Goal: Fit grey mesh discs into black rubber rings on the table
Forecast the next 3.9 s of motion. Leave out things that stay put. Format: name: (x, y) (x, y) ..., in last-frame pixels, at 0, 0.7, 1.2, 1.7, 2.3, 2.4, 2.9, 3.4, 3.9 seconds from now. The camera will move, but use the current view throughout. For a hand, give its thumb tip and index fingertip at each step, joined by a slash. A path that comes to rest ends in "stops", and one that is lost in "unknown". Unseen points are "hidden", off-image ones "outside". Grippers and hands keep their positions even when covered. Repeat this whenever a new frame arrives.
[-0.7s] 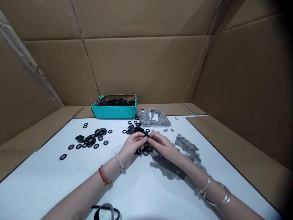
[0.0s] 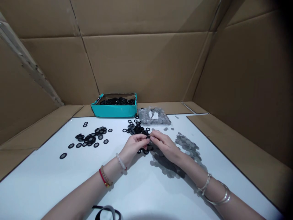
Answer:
left hand: (151, 139)/(150, 145) (150, 138)/(149, 138) (149, 135)/(148, 135) (149, 135)/(148, 135) (149, 135)/(147, 137) (149, 135)/(146, 138) (149, 136)/(147, 135) (146, 136)/(146, 134) (147, 134)/(145, 131)
right hand: (152, 136)/(154, 144) (151, 137)/(156, 144) (149, 137)/(151, 139) (150, 135)/(151, 137) (150, 134)/(152, 138) (149, 134)/(151, 138) (150, 135)/(151, 139) (151, 136)/(154, 140) (149, 137)/(150, 138)

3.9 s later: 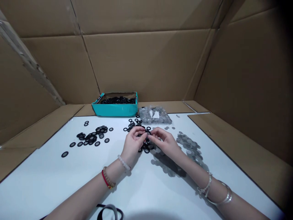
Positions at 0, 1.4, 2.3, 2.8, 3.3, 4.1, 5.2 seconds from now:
left hand: (148, 133)/(146, 130) (149, 133)/(148, 133) (148, 135)/(148, 135) (147, 136)/(151, 136) (149, 135)/(148, 135) (151, 138)/(148, 138) (150, 134)/(150, 134)
right hand: (150, 136)/(151, 137) (151, 136)/(151, 138) (151, 136)/(155, 141) (153, 135)/(156, 139) (152, 136)/(155, 140) (152, 138)/(157, 143) (151, 134)/(153, 137)

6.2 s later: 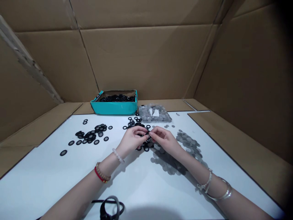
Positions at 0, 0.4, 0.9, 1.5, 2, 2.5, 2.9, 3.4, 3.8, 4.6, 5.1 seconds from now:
black rubber ring: (148, 133) (147, 131) (124, 126) (103, 121) stops
grey mesh disc: (148, 133) (147, 131) (124, 126) (103, 121) stops
black rubber ring: (125, 128) (125, 128) (125, 128) (125, 127) (149, 132) (146, 133) (147, 133) (146, 135) (147, 134) (147, 132) (148, 132)
grey mesh disc: hidden hidden (155, 141) (154, 138) (149, 134) (147, 134) (148, 134) (147, 136) (148, 134) stops
left hand: (151, 136)/(147, 133) (147, 133)/(144, 130) (102, 126)/(103, 127) (127, 127)/(128, 129) (148, 133)/(149, 135) (149, 138)/(147, 137) (150, 135)/(147, 135) (148, 140)/(147, 139) (148, 137)/(147, 137) (148, 136)/(147, 135) (151, 135)/(148, 132)
right hand: (150, 133)/(152, 137) (150, 133)/(152, 138) (158, 142)/(157, 139) (157, 136)/(157, 139) (150, 134)/(149, 131) (149, 134)/(150, 136) (151, 134)/(151, 136) (149, 136)/(149, 137) (150, 133)/(150, 135) stops

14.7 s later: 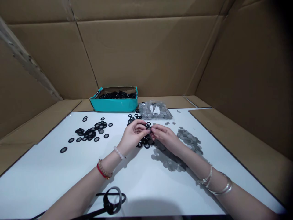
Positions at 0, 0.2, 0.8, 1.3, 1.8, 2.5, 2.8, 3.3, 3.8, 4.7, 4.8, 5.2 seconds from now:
black rubber ring: (150, 129) (151, 130) (140, 125) hidden hidden hidden hidden hidden hidden hidden hidden hidden
grey mesh disc: (150, 129) (151, 130) (140, 125) hidden hidden hidden hidden hidden hidden hidden hidden hidden
black rubber ring: hidden hidden hidden hidden (133, 128) (147, 130) (142, 128) (142, 128) (143, 129) stops
grey mesh disc: hidden hidden hidden (151, 141) (150, 135) (150, 130) (155, 131) (152, 138) (151, 136) (152, 134) (153, 134) (153, 132)
left hand: (151, 130)/(147, 125) (151, 129)/(149, 127) (139, 125)/(138, 124) (114, 123)/(114, 122) (134, 130)/(134, 129) (148, 128)/(147, 130) (144, 127)/(143, 128) (144, 127)/(144, 129) (146, 128)/(144, 129) (148, 129)/(145, 131) stops
right hand: (152, 129)/(152, 132) (154, 130)/(154, 132) (152, 129)/(152, 133) (155, 140)/(154, 139) (153, 133)/(152, 134) (150, 129)/(151, 129) (156, 129)/(157, 134) (153, 138)/(152, 138) (154, 135)/(152, 135) (154, 136)/(156, 134) (154, 136)/(156, 134) (155, 132)/(153, 133)

